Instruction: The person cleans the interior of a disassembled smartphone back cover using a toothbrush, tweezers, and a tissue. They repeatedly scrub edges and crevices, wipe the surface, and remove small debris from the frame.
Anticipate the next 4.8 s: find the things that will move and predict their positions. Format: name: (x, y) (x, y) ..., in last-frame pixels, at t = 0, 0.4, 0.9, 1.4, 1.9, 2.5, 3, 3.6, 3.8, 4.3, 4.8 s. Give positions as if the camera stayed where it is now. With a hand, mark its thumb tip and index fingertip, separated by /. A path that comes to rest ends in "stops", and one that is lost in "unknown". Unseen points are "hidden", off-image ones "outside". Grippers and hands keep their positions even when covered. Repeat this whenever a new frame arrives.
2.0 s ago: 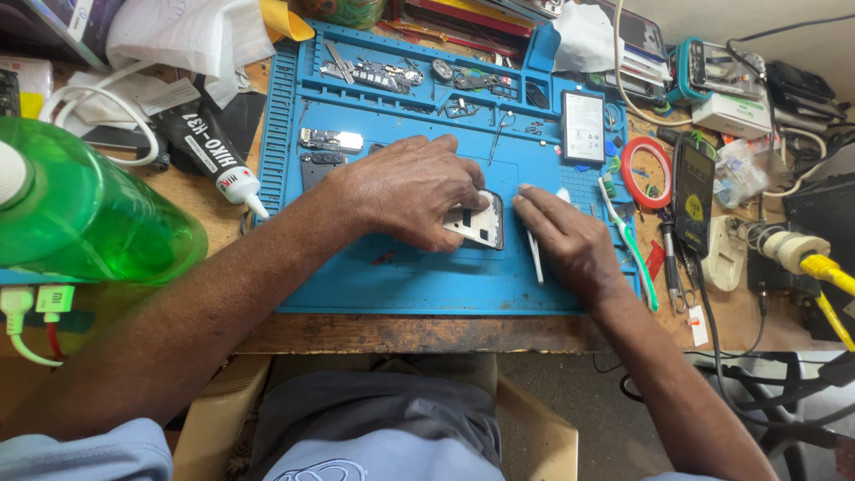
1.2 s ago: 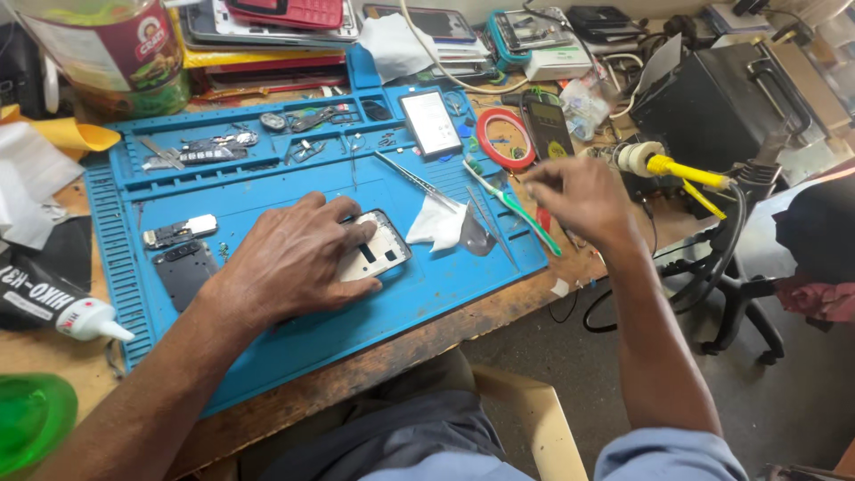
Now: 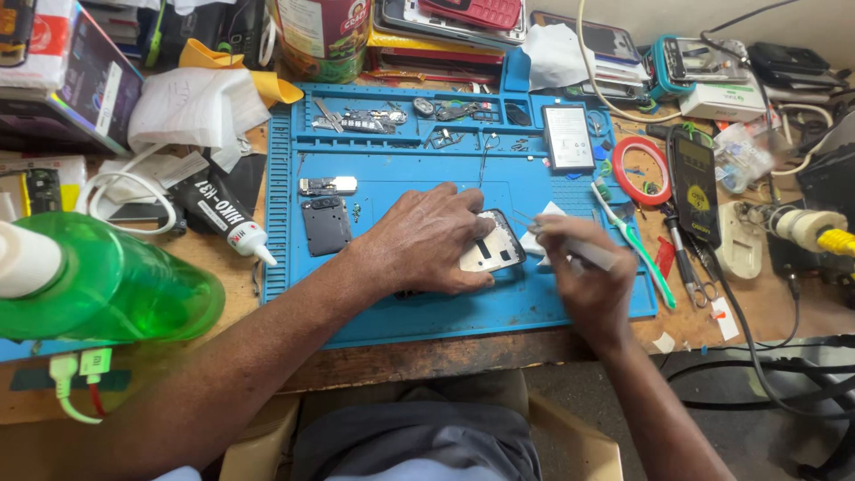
smartphone frame with white inner plate: (465, 249) (461, 246) (458, 245) (463, 249) (454, 268) (450, 248) (455, 242) (449, 225) (443, 223) stops
metal tweezers: (572, 244) (540, 269) (535, 273) (558, 248) (593, 256) (594, 258) (628, 226) (607, 240) (589, 245) (558, 221) (557, 219)
left hand: (484, 281)/(472, 238) (484, 280)/(475, 237) (475, 278)/(473, 237) (478, 279)/(466, 245) (516, 239)/(514, 230) (484, 247)/(472, 184) (467, 276)/(472, 236) (464, 260)/(487, 212) (457, 258)/(485, 213) (455, 259)/(465, 221) (454, 258)/(469, 215)
right hand: (544, 235)/(549, 218) (526, 259)/(516, 236) (530, 268)/(510, 244) (549, 241)/(543, 227) (567, 260)/(570, 242) (565, 251)/(567, 235) (598, 224)/(588, 222) (604, 233)/(586, 231) (578, 238)/(569, 233) (526, 233)/(540, 219) (527, 229)/(531, 220)

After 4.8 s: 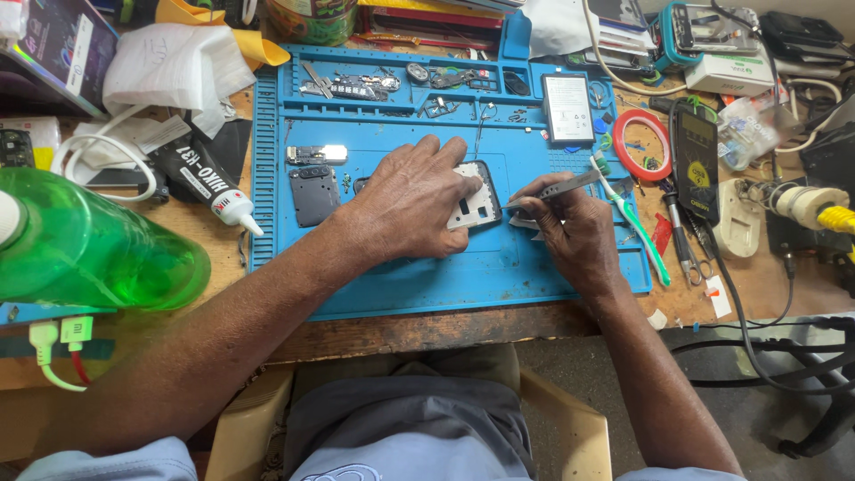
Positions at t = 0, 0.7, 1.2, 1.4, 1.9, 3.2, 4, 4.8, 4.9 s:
metal tweezers: (554, 190) (559, 197) (677, 239) (649, 225) stops
thin metal pick tool: (600, 230) (600, 230) (600, 230) (600, 230) (600, 230) (694, 234) (549, 183) (535, 196) (531, 204)
left hand: (448, 233)/(463, 189) (462, 236)/(463, 196) (447, 226)/(466, 182) (450, 229)/(468, 184) (455, 226)/(476, 177) (439, 227)/(461, 183) (439, 231)/(454, 191) (438, 221)/(449, 187) (439, 220)/(449, 186)
right hand: (523, 202)/(527, 193) (531, 200)/(534, 193) (678, 244)/(694, 227) (711, 258)/(712, 243) (609, 218)/(596, 187) (628, 242)/(634, 233) (516, 192)/(522, 183) (504, 200)/(512, 195) (501, 204)/(509, 199)

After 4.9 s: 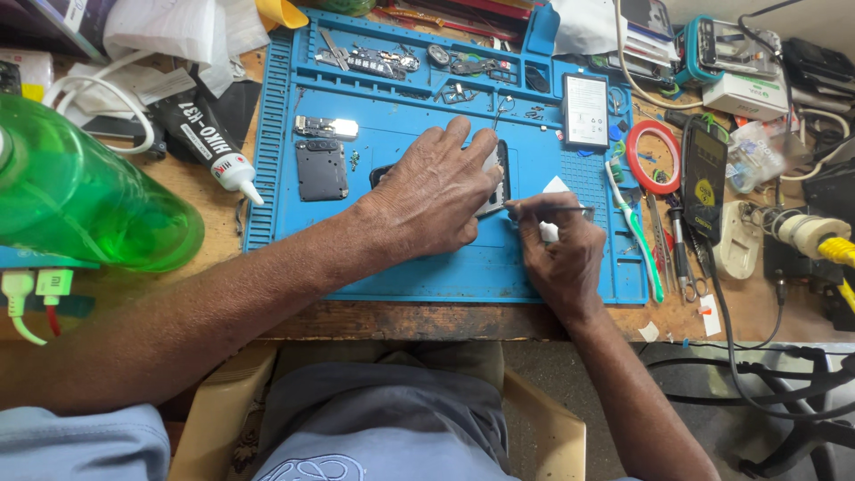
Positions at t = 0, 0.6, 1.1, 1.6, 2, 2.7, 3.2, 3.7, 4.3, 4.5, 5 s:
smartphone frame with white inner plate: (442, 187) (439, 188) (441, 184) (443, 199) (477, 182) (482, 203) (485, 196) (487, 224) (493, 297) stops
green and white toothbrush: (635, 227) (635, 227) (635, 227) (635, 227) (635, 227) (635, 227) (677, 221) (432, 238) (142, 263) (142, 265) (131, 265)
thin metal pick tool: (552, 207) (550, 220) (532, 226) (625, 228) (699, 259) (752, 290) (663, 276) stops
left hand: (457, 214)/(470, 180) (455, 212)/(471, 176) (457, 214)/(471, 178) (468, 159)/(504, 119) (471, 168)/(482, 135) (448, 210)/(469, 147) (459, 158)/(475, 113) unknown
right hand: (522, 204)/(532, 200) (521, 210)/(531, 210) (512, 209)/(520, 209) (561, 201)/(574, 191) (580, 213)/(577, 197) (644, 243)/(647, 225) (652, 206)/(661, 184) (436, 195)/(416, 135) (74, 193)/outside (50, 184)/outside (8, 170)/outside

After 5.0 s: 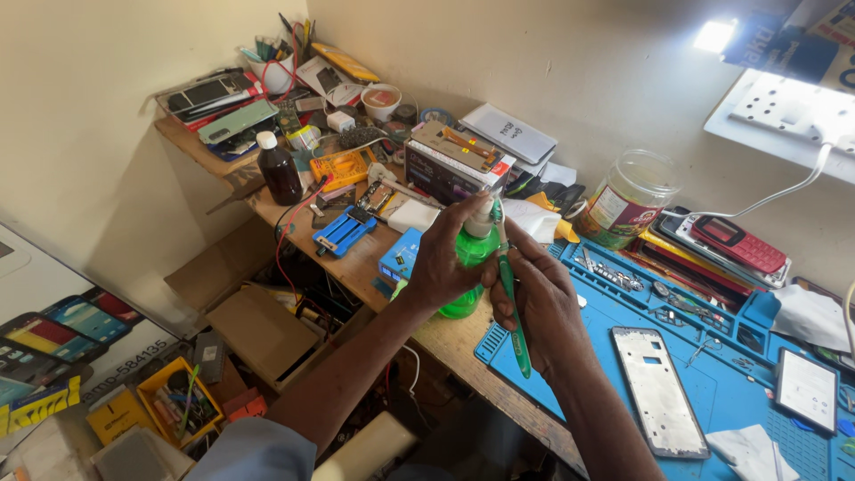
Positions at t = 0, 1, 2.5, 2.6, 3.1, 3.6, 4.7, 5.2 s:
smartphone frame with white inner plate: (659, 391) (651, 389) (655, 382) (655, 380) (651, 378) stops
green and white toothbrush: (510, 287) outside (739, 478) (725, 480) (725, 451) (713, 436) (692, 418) (699, 390)
left hand: (500, 256)/(478, 197) (639, 453)/(674, 443) (642, 447)/(676, 439) (642, 447)/(677, 439) (640, 445)/(675, 437) (638, 446)/(671, 439) stops
right hand: (514, 247)/(500, 211) outside/(747, 478) (717, 456)/(715, 418) (712, 453)/(711, 418) (702, 425)/(700, 394) (698, 417)/(694, 386) (685, 390)/(680, 364) (681, 374)/(676, 349)

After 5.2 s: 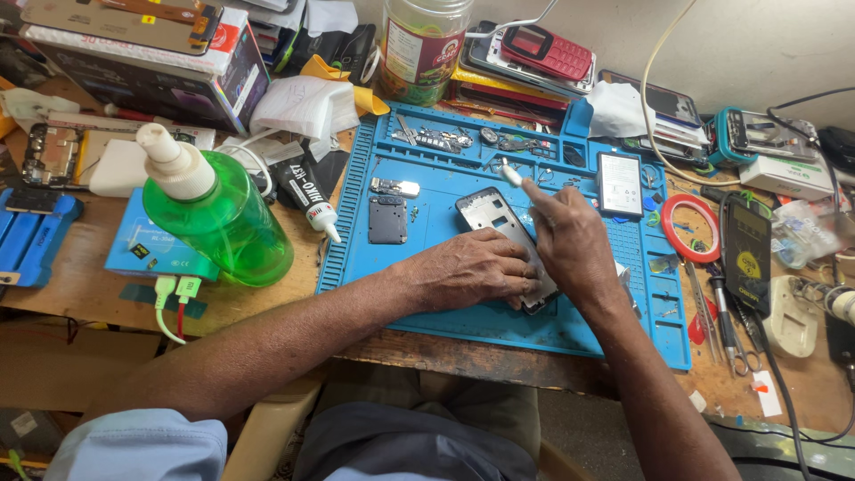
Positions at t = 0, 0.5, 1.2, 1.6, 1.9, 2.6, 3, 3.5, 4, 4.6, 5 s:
smartphone frame with white inner plate: (508, 249) (507, 249) (508, 247) (507, 248) (507, 250) (471, 248) (468, 251) stops
green and white toothbrush: (546, 218) (547, 245) (608, 313) (611, 345) (621, 350) (617, 332) (609, 321) (585, 325) (580, 333) (563, 320) (559, 302)
left hand: (514, 307)/(534, 284) (514, 306)/(537, 283) (514, 302)/(534, 282) (513, 309)/(532, 285) (513, 309)/(533, 285) (497, 292)/(520, 253) (498, 295)/(523, 264) (503, 289)/(519, 264) stops
right hand: (531, 213)/(520, 188) (538, 227)/(527, 201) (589, 308)/(577, 273) (596, 344)/(584, 306) (597, 345)/(589, 308) (601, 339)/(605, 292) (591, 332)/(597, 286) (567, 323)/(566, 280) (560, 326)/(550, 281) (542, 310)/(538, 269) (541, 303)/(539, 261)

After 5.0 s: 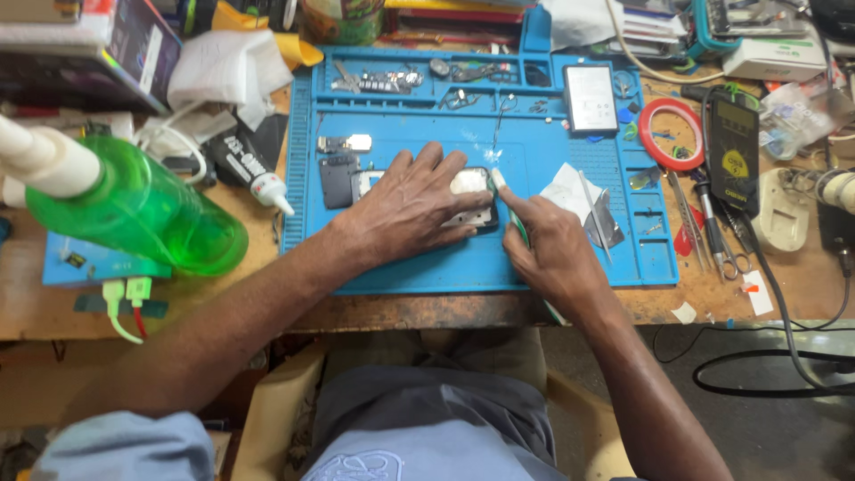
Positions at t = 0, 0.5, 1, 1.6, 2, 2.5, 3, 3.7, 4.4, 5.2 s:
smartphone frame with white inner plate: (426, 199) (426, 202) (428, 209) (424, 202) (423, 202) (429, 205) (426, 203) (424, 203) (424, 206) (415, 212)
green and white toothbrush: (525, 240) (529, 264) (526, 248) (534, 267) (534, 287) (641, 219) (638, 211) stops
small crumpled white tissue: (568, 194) (568, 194) (568, 194) (568, 194) (568, 194) (568, 194) (543, 186) (488, 186) (496, 197) (526, 175)
left hand: (474, 234)/(489, 201) (469, 232)/(485, 197) (470, 235)/(489, 198) (470, 236)/(486, 203) (467, 235)/(481, 204) (470, 242)/(482, 181) (469, 244)/(480, 175) (468, 244)/(477, 172) (471, 246)/(470, 177) (459, 259)/(456, 186)
right hand: (513, 242)/(507, 197) (510, 245)/(503, 204) (507, 240)/(497, 195) (518, 258)/(504, 213) (515, 265)/(502, 220) (616, 212)/(624, 171) (554, 188)/(555, 179) (514, 202)/(498, 182) (498, 211)/(504, 211) (648, 229)/(652, 213)

